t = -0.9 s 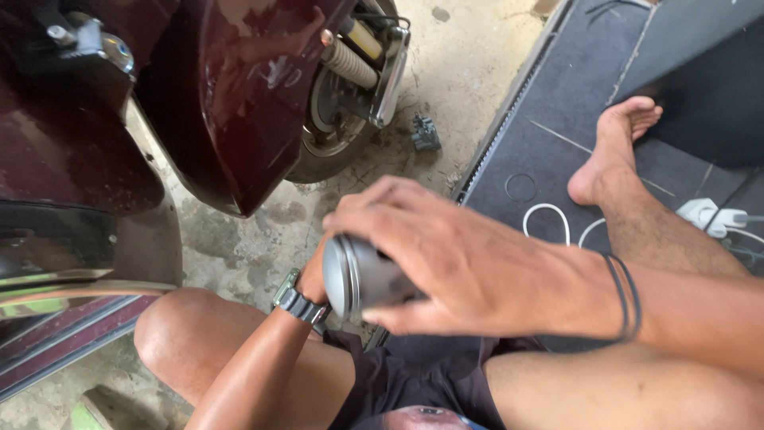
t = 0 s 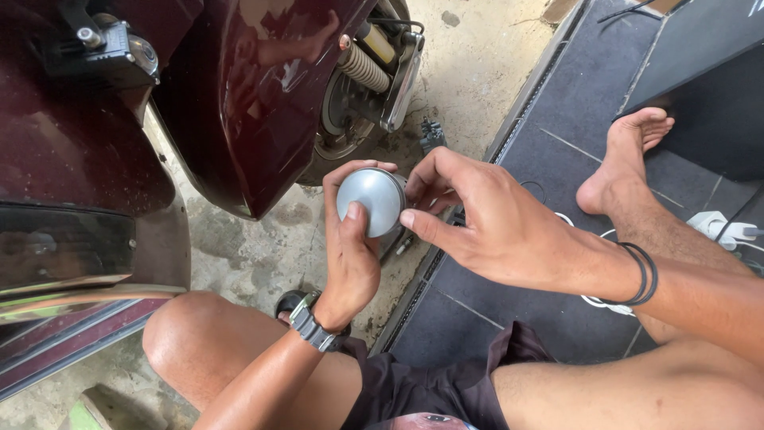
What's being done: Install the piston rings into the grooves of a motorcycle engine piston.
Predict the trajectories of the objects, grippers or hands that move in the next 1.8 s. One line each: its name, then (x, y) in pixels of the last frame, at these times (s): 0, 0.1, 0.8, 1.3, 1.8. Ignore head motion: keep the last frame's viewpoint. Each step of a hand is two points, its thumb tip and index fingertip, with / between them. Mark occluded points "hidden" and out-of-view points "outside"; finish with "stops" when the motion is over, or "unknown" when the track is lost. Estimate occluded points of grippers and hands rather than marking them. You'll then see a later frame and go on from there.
silver metal piston with rings: (372, 203) (374, 208) (418, 214) (415, 203) (421, 204)
left hand: (357, 202)/(371, 170) (360, 206)/(379, 177) (438, 247)/(403, 181) (429, 224)/(401, 165) (433, 232)/(413, 174)
right hand: (403, 217)/(410, 198) (407, 224)/(410, 197) (432, 242)/(411, 179) (409, 151)/(423, 186) (425, 158)/(428, 185)

